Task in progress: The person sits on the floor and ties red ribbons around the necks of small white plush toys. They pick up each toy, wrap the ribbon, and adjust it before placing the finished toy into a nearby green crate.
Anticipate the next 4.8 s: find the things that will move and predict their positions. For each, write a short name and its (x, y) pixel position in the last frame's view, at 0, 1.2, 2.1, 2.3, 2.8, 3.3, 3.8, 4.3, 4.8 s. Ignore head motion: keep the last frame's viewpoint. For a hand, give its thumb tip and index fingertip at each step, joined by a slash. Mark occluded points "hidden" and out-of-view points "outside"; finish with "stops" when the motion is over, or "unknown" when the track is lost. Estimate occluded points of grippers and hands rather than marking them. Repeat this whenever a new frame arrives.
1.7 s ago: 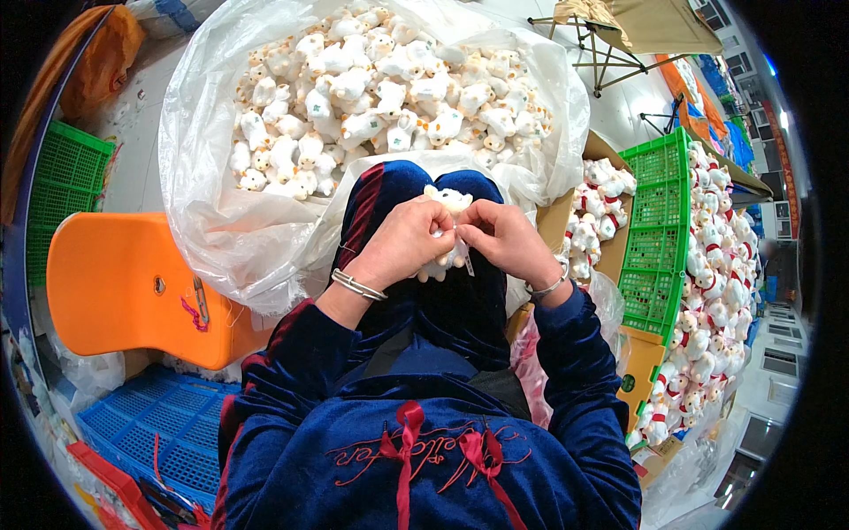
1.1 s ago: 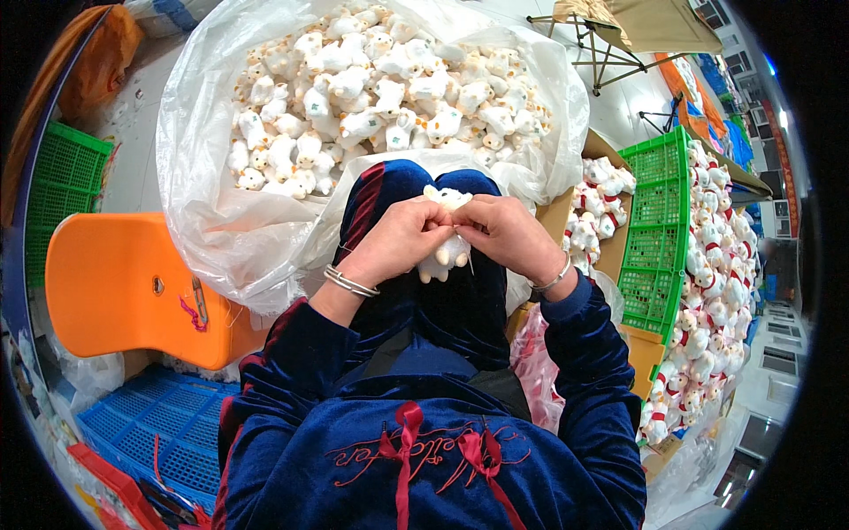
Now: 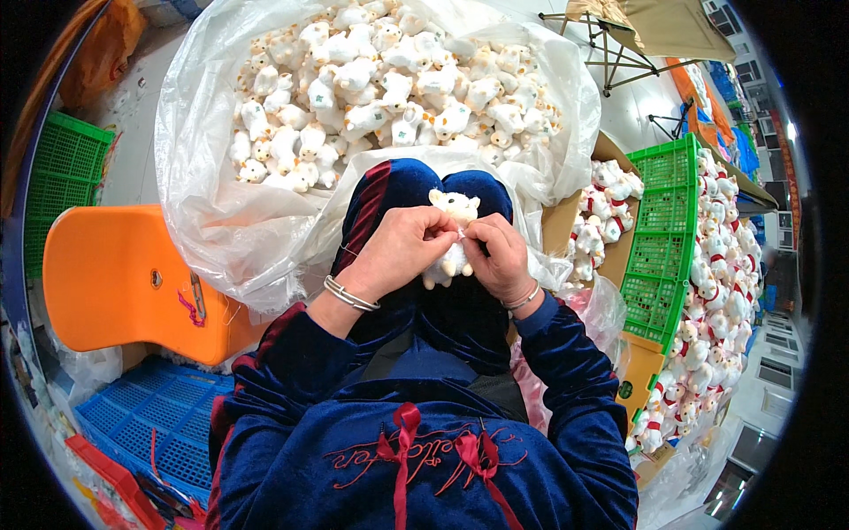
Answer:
right hand: (464, 237)/(469, 232) (463, 240)/(469, 232) (465, 238)/(471, 232) (465, 238)/(472, 232) (466, 240)/(471, 232) (479, 240)/(479, 226) (469, 239)/(472, 237) (470, 234)/(472, 237) (484, 226)/(480, 221)

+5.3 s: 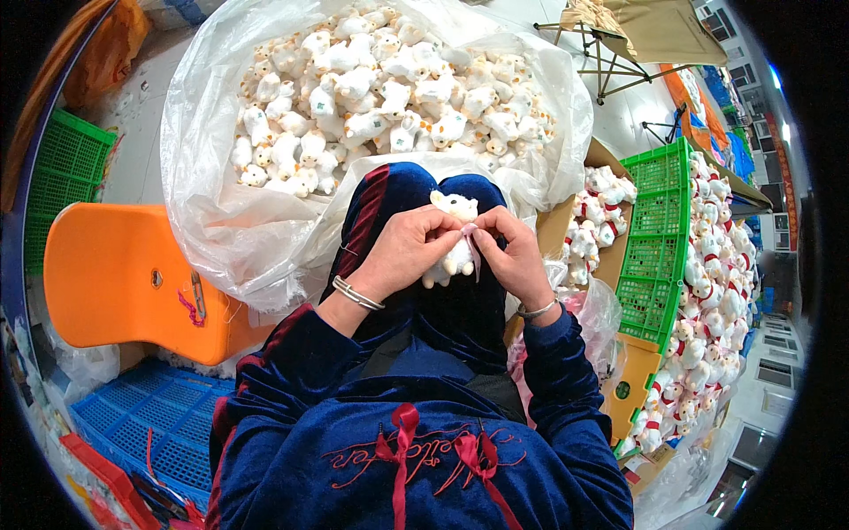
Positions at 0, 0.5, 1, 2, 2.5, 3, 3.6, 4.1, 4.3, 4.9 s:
right hand: (473, 235)/(474, 228) (472, 231)/(471, 231) (476, 237)/(473, 226) (488, 244)/(486, 244) (492, 243)/(489, 243) (478, 245)/(481, 234) (480, 239)/(476, 229) (486, 230)/(481, 228) (486, 232)/(486, 223) (479, 230)/(478, 225)

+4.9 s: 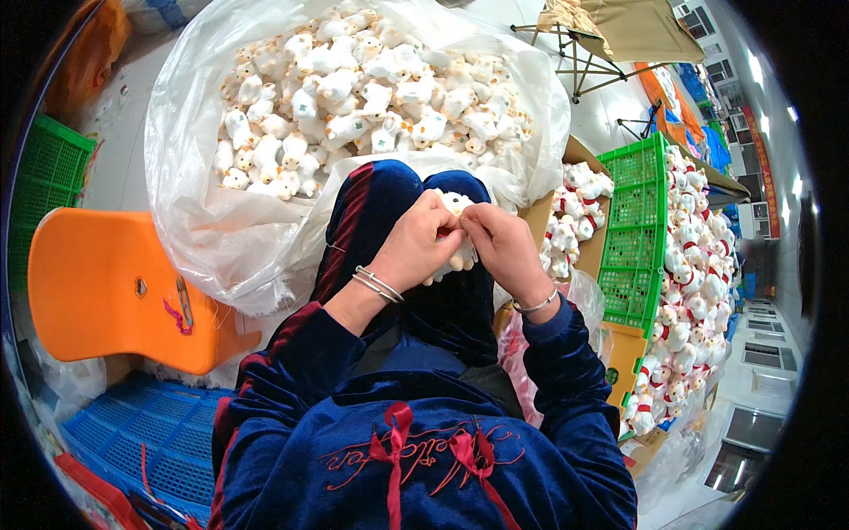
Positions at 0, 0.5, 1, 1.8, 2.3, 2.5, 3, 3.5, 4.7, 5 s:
left hand: (460, 236)/(455, 231) (456, 232)/(455, 230) (457, 229)/(452, 228) (455, 235)/(451, 232) (452, 235)/(452, 229) (453, 234)/(452, 228) (450, 234)/(455, 227) (449, 236)/(452, 227) (441, 231)/(438, 230) (448, 235)/(440, 236)
right hand: (466, 225)/(465, 221) (467, 238)/(464, 233) (464, 232)/(469, 227) (461, 234)/(468, 230) (463, 238)/(471, 231) (462, 237)/(471, 230) (461, 237)/(471, 226) (465, 239)/(470, 229) (472, 244)/(474, 238) (464, 241)/(467, 241)

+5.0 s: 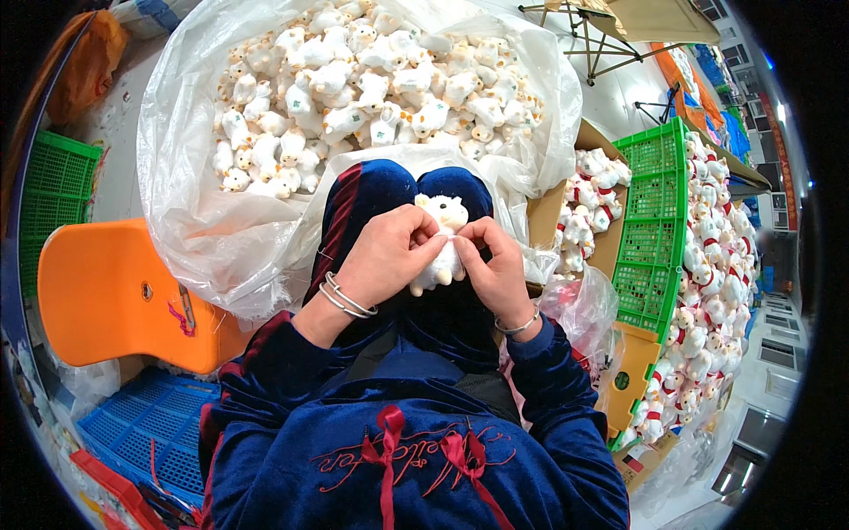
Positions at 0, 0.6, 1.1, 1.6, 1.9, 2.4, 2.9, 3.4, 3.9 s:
left hand: (440, 237)/(432, 237) (445, 242)/(432, 240) (442, 243)/(434, 238) (446, 252)/(435, 245) (438, 254)/(431, 244) (442, 239)/(434, 240) (432, 244)/(428, 248) (422, 240)/(421, 249) (434, 244)/(414, 245)
right hand: (458, 243)/(462, 242) (464, 250)/(469, 247) (472, 304)/(472, 294) (468, 242)/(464, 240) (454, 249)/(456, 248) (455, 240)/(457, 241) (456, 238)/(456, 247) (462, 239)/(454, 245) (446, 239)/(444, 246)

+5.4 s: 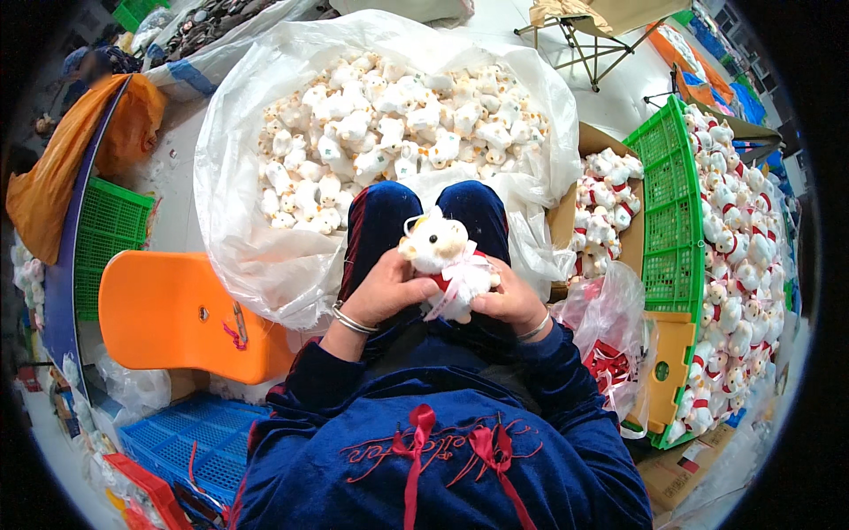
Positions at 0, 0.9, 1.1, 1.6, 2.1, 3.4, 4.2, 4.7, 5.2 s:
small white plush toy: (447, 264) (454, 231) (457, 231) (452, 225) (452, 217) (471, 235) (456, 238) (457, 247) (470, 253)
red ribbon with pink ends: (458, 272) (463, 242) (464, 239) (459, 231) (463, 223) (467, 251) (469, 242) (475, 264) (469, 224)
left hand: (435, 287)/(449, 235) (433, 247)/(431, 244) (442, 247)/(440, 238) (438, 240)/(435, 238) (441, 230)/(438, 230) (443, 254)/(440, 248) (454, 259)/(440, 210) (460, 271)/(452, 227) (469, 282)/(464, 234)
right hand: (473, 303)/(439, 258) (442, 272)/(463, 225) (446, 271)/(464, 230) (458, 257)/(458, 229) (462, 248)/(465, 209) (470, 261)/(495, 228) (475, 271)/(483, 252) (484, 252)/(492, 248) (493, 252)/(502, 250)

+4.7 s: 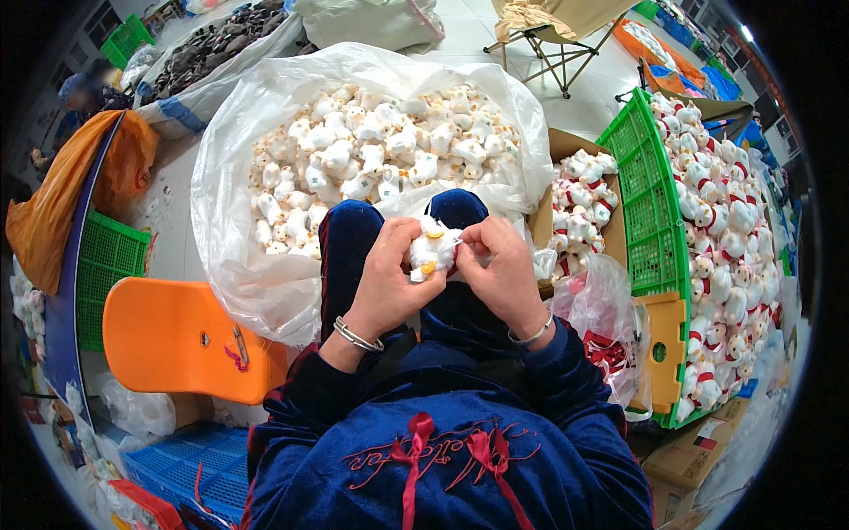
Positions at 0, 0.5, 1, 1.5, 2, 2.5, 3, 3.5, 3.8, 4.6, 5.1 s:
small white plush toy: (434, 249) (447, 254) (457, 258) (467, 262) (445, 271) (453, 281) (480, 275) (457, 252) (463, 262) (460, 271) (458, 237)
red ribbon with pink ends: (451, 262) (442, 228) (442, 244) (441, 261) (440, 277) (464, 289) (480, 287) (464, 259) (468, 272) (462, 281) (459, 242)
left hand: (438, 271)/(427, 231) (448, 281)/(438, 236) (462, 275)/(447, 247) (460, 288)/(465, 258) (431, 261)/(425, 254) (459, 269)/(447, 261) (462, 270)/(471, 233) (450, 254)/(450, 224) (454, 259)/(457, 235) (449, 268)/(456, 244) (434, 239)/(430, 212)
right hand: (459, 251)/(466, 246) (468, 252)/(476, 249) (472, 245)/(473, 245) (466, 244)/(471, 247) (483, 240)/(484, 241) (459, 306)/(447, 292) (491, 242)/(456, 248) (466, 261)/(466, 244) (480, 242)/(472, 247) (457, 283)/(443, 269) (458, 263)/(465, 235)

